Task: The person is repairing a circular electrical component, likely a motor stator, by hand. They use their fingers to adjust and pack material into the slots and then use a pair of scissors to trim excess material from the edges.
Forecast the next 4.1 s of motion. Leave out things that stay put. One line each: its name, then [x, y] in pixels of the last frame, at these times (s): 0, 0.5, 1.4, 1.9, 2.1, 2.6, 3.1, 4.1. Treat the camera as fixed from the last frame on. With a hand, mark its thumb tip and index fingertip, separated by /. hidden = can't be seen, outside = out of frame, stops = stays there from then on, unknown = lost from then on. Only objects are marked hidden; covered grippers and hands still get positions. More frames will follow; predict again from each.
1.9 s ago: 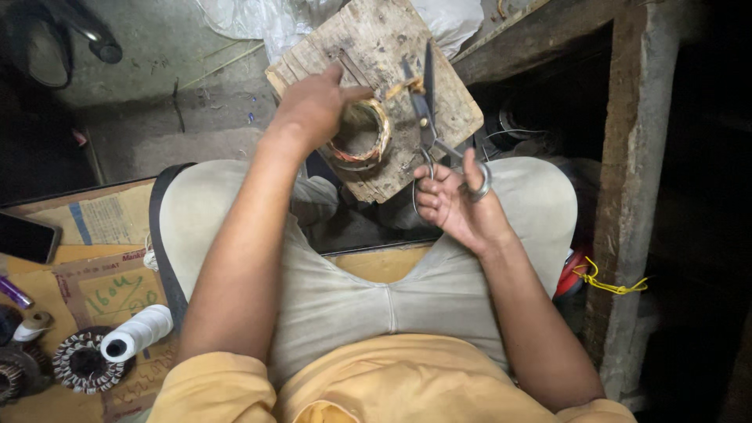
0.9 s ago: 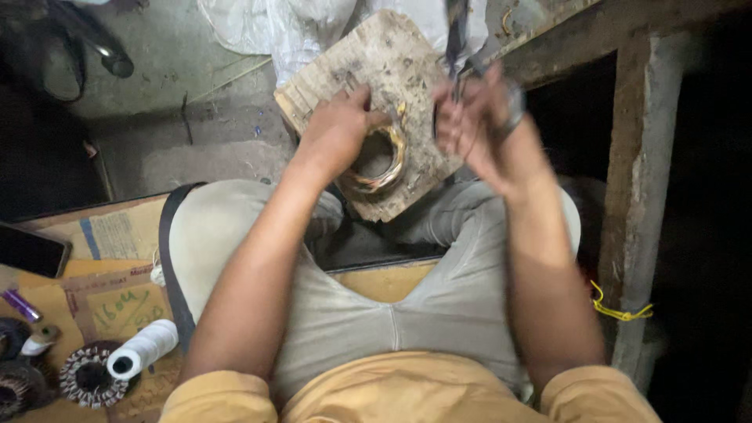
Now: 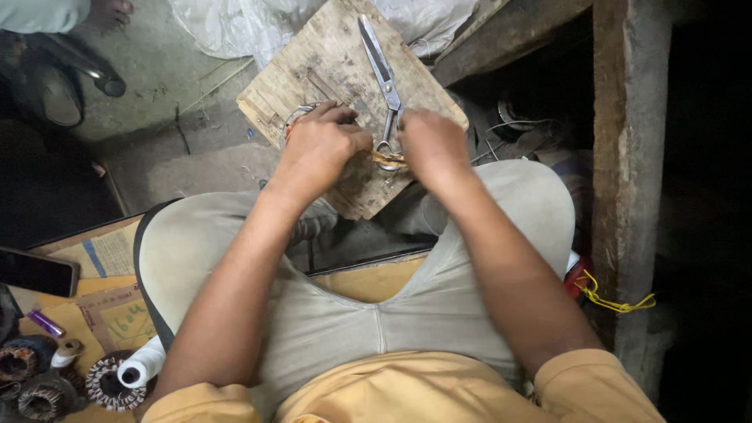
ring-shaped motor stator: [323, 139] [335, 150] [327, 166] [328, 155] [331, 155] [329, 156] [329, 156] [334, 145]
small bundle of yellowish winding scrap: [388, 159] [386, 123] [365, 79] hidden hidden hidden hidden hidden
left hand: [354, 151]/[363, 144] [364, 127]/[358, 120] [344, 102]/[340, 91] [321, 128]/[321, 111] [313, 112]/[319, 107] [309, 109]/[314, 102] [243, 106]/[228, 89] [297, 145]/[299, 129]
right hand: [399, 136]/[408, 129] [405, 83]/[389, 97] [367, 109]/[373, 69] [472, 18]/[434, 15] [348, 126]/[347, 101] [340, 130]/[341, 113] [347, 133]/[347, 114] [301, 182]/[305, 176]

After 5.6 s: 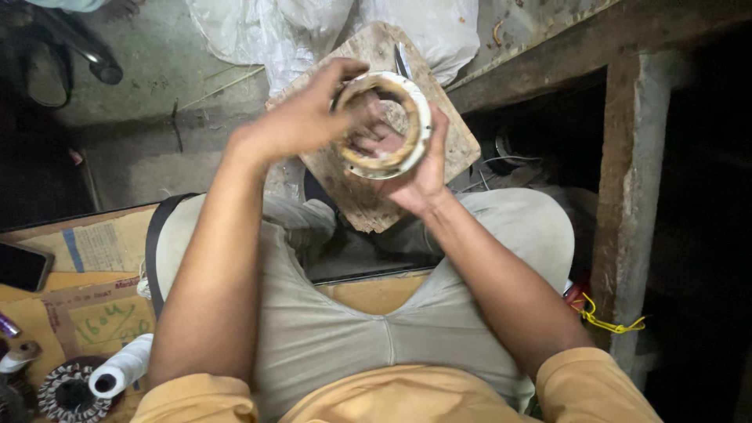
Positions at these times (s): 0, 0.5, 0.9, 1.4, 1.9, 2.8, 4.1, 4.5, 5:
ring-shaped motor stator: [382, 125] [384, 111] [354, 110] [337, 112] [332, 145] [366, 114] [379, 124] [357, 112] [359, 115]
large metal scissors: [404, 71] [404, 71] [404, 71] [407, 112] [403, 118] [433, 185] [429, 182] [409, 194] [400, 189]
left hand: [368, 122]/[361, 66] [381, 173]/[372, 30] [357, 158]/[358, 62] [313, 96]/[300, 63] [329, 117]/[343, 110] [385, 160]/[361, 75] [392, 175]/[381, 83] [370, 150]/[350, 74] [369, 152]/[352, 78]
right hand: [444, 109]/[358, 111] [439, 91]/[365, 98] [406, 116]/[414, 102] [400, 169]/[413, 137] [425, 144]/[402, 138] [488, 223]/[399, 247] [487, 240]/[411, 245] [474, 236]/[398, 255] [421, 233]/[393, 244]

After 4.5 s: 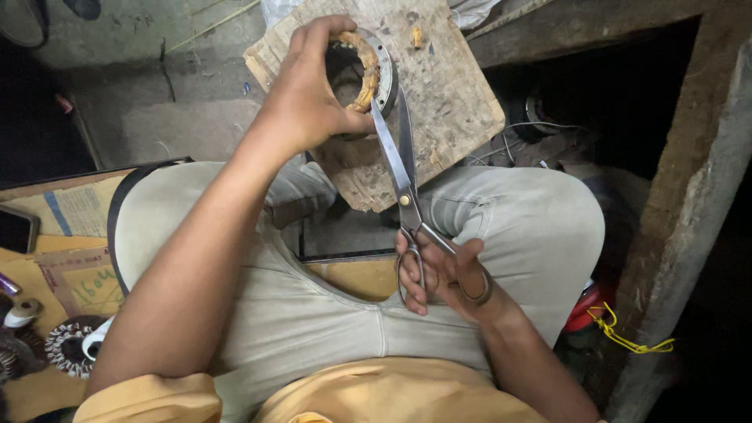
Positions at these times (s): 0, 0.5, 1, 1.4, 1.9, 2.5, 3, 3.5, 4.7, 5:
ring-shaped motor stator: [355, 74] [357, 77] [376, 94] [377, 93] [353, 87] [354, 89] [355, 91] [356, 86] [356, 103] [359, 105]
large metal scissors: [407, 204] [394, 197] [415, 174] [407, 187] [393, 206] [391, 210] [391, 212] [388, 202] [422, 208] [423, 206]
left hand: [369, 123]/[346, 23] [368, 126]/[349, 28] [372, 142]/[369, 32] [386, 141]/[388, 42] [339, 138]/[371, 43] [338, 140]/[371, 44] [338, 144]/[372, 46] [343, 143]/[374, 43] [335, 149]/[383, 69] [335, 152]/[384, 71]
right hand: [487, 246]/[395, 250] [423, 236]/[391, 238] [407, 208]/[405, 224] [400, 234]/[388, 214] [455, 230]/[398, 248] [428, 242]/[394, 248] [422, 238]/[393, 248] [378, 238]/[378, 237] [456, 232]/[447, 246] [424, 254]/[446, 248]

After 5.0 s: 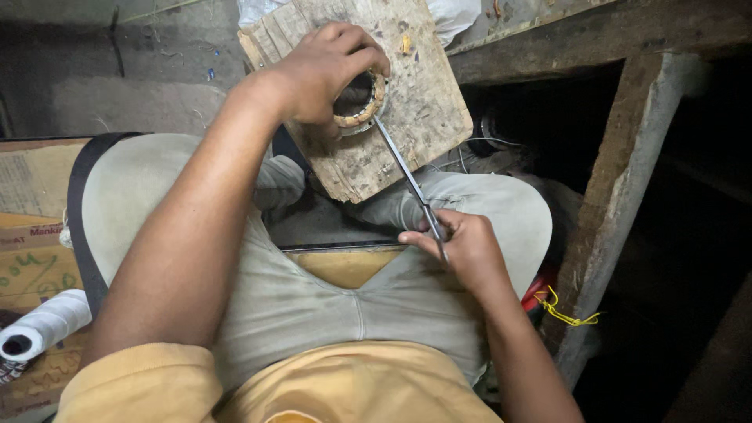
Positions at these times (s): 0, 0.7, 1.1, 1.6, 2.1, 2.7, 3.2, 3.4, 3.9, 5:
ring-shaped motor stator: [356, 96] [355, 95] [362, 88] [358, 87] [355, 85] [351, 92] [345, 88] [346, 74] [344, 90] [342, 76]
large metal scissors: [414, 188] [383, 199] [366, 190] [365, 187] [369, 187] [402, 190] [354, 193] [352, 173] [396, 137] [366, 137]
left hand: [327, 137]/[383, 69] [330, 135]/[384, 65] [338, 129]/[384, 51] [334, 130]/[380, 46] [333, 130]/[375, 40] [328, 132]/[379, 54] [325, 123]/[377, 50] [329, 118]/[370, 32] [317, 128]/[373, 59] [368, 120]/[357, 108]
right hand: [404, 238]/[422, 234] [380, 240]/[369, 234] [341, 227]/[340, 204] [338, 222]/[337, 201] [334, 218]/[348, 210] [415, 228]/[402, 234] [336, 233]/[327, 225] [317, 210]/[322, 191] [395, 162]/[364, 150] [342, 165]/[341, 165]

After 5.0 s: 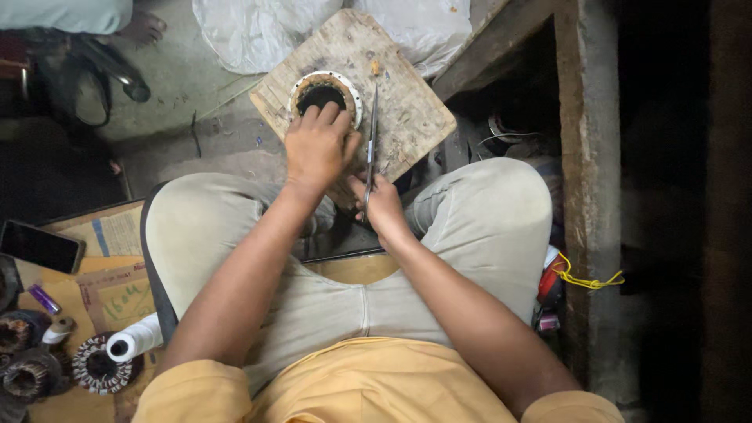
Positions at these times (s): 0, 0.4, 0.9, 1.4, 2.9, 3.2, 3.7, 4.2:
large metal scissors: [371, 153] [381, 177] [364, 192] [381, 182] [375, 81] stops
left hand: [355, 133]/[344, 125] [341, 121]/[333, 119] [333, 116]/[326, 113] [328, 122]/[332, 113] [338, 125]/[341, 113] stops
right hand: [351, 179]/[354, 181] [365, 198]/[360, 206] [363, 222]/[350, 231] [364, 209]/[366, 211] [370, 142]/[374, 122] [360, 139]/[365, 127] [357, 136]/[362, 130] [351, 135]/[362, 131]

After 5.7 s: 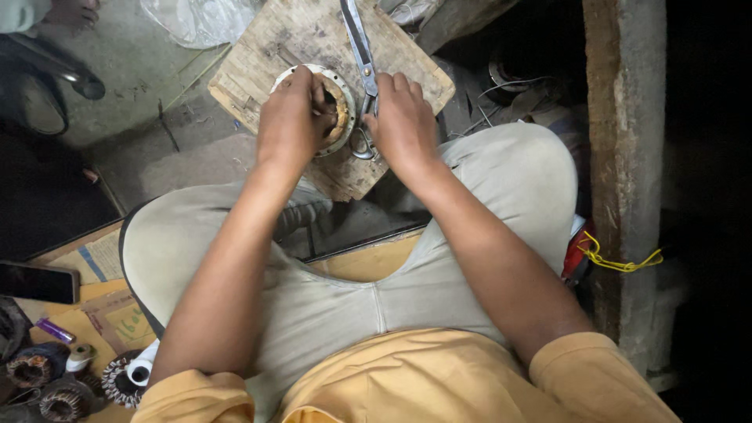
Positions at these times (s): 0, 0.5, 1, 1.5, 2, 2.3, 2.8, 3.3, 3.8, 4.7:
left hand: [329, 117]/[312, 95] [321, 114]/[325, 103] [321, 112]/[323, 93] [324, 116]/[321, 97] [324, 113]/[317, 97] [324, 109]/[326, 99] [328, 117]/[331, 102] [339, 130]/[336, 108] [323, 114]/[326, 99] [331, 124]/[332, 109]
right hand: [368, 121]/[380, 81] [365, 118]/[369, 88] [353, 131]/[357, 125] [350, 135]/[358, 129] [364, 135]/[368, 125] [355, 135]/[358, 126] [352, 134]/[362, 127] [348, 123]/[352, 115] [348, 116]/[346, 106] [354, 122]/[354, 110]

